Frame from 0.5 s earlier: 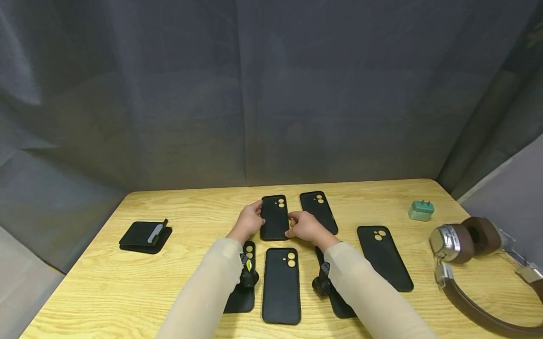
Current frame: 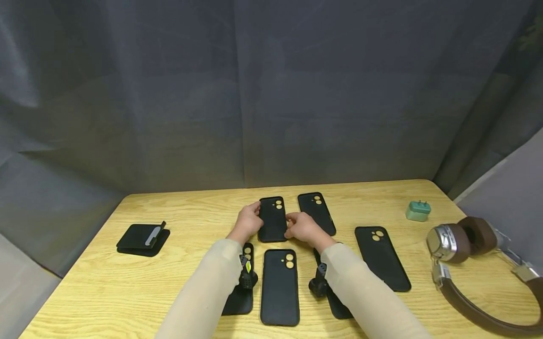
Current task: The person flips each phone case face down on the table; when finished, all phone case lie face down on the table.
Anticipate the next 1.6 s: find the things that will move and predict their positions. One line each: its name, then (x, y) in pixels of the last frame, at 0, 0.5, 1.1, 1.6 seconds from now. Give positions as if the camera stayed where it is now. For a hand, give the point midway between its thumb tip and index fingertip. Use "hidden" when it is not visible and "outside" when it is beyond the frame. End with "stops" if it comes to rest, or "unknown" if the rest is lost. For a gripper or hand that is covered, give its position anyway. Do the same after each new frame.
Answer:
left hand: (268, 210) (270, 206) (269, 204) (273, 199)

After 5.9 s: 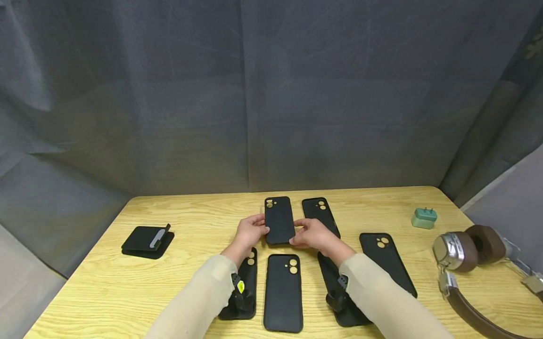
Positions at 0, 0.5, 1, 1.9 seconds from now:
left hand: (275, 220) (274, 223) (275, 225) (289, 212)
right hand: (299, 231) (297, 235) (298, 234) (317, 216)

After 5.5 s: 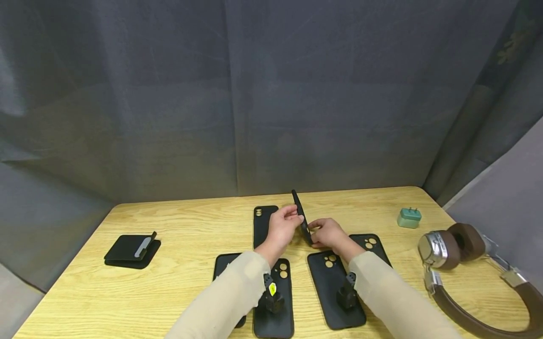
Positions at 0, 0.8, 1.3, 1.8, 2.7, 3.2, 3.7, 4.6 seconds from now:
left hand: (307, 209) (309, 210) (309, 210) (307, 210) (301, 215) (302, 218) (301, 217) (305, 224)
right hand: (318, 232) (316, 232) (313, 221) (308, 221) (317, 215) (321, 216) (327, 222) (330, 228)

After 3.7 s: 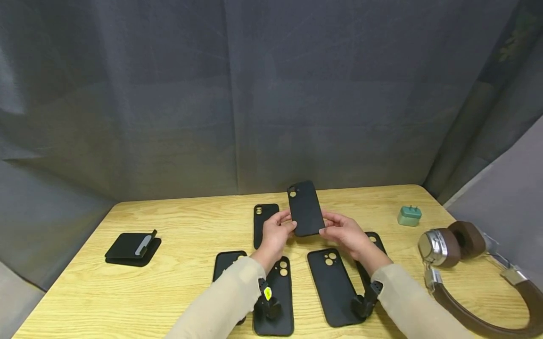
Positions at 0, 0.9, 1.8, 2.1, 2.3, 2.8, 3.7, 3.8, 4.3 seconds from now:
black phone case: (306, 209) (310, 217) (310, 221) stops
left hand: (301, 216) (305, 223) (306, 227) (306, 226) (306, 224) (286, 223) (226, 261) (225, 267) (225, 275)
right hand: (327, 220) (330, 227) (330, 232) (330, 232) (331, 227) (320, 226) (267, 268) (261, 275) (252, 277)

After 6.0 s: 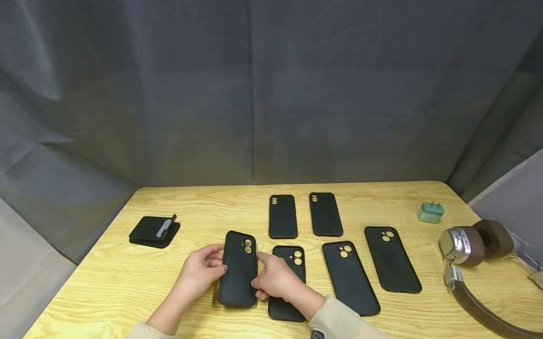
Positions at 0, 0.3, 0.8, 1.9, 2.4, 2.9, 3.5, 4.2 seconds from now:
black phone case: (238, 269) (236, 267) (237, 266) (242, 268) (243, 268) (247, 266) (250, 262) (243, 262)
left hand: (235, 255) (235, 252) (242, 249) (251, 248) (252, 248) (252, 250) (248, 253) (244, 260)
right hand: (262, 264) (257, 266) (257, 268) (253, 266) (249, 268) (250, 267) (257, 262) (261, 268)

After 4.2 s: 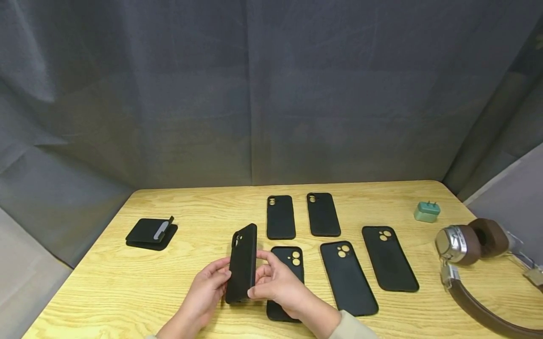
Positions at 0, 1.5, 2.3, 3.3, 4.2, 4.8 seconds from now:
black phone case: (242, 264) (235, 275) (236, 277) (236, 272) stops
left hand: (242, 262) (230, 270) (231, 277) (260, 268) (281, 275) (280, 277)
right hand: (260, 269) (257, 283) (259, 285) (284, 272) (311, 285) (311, 285)

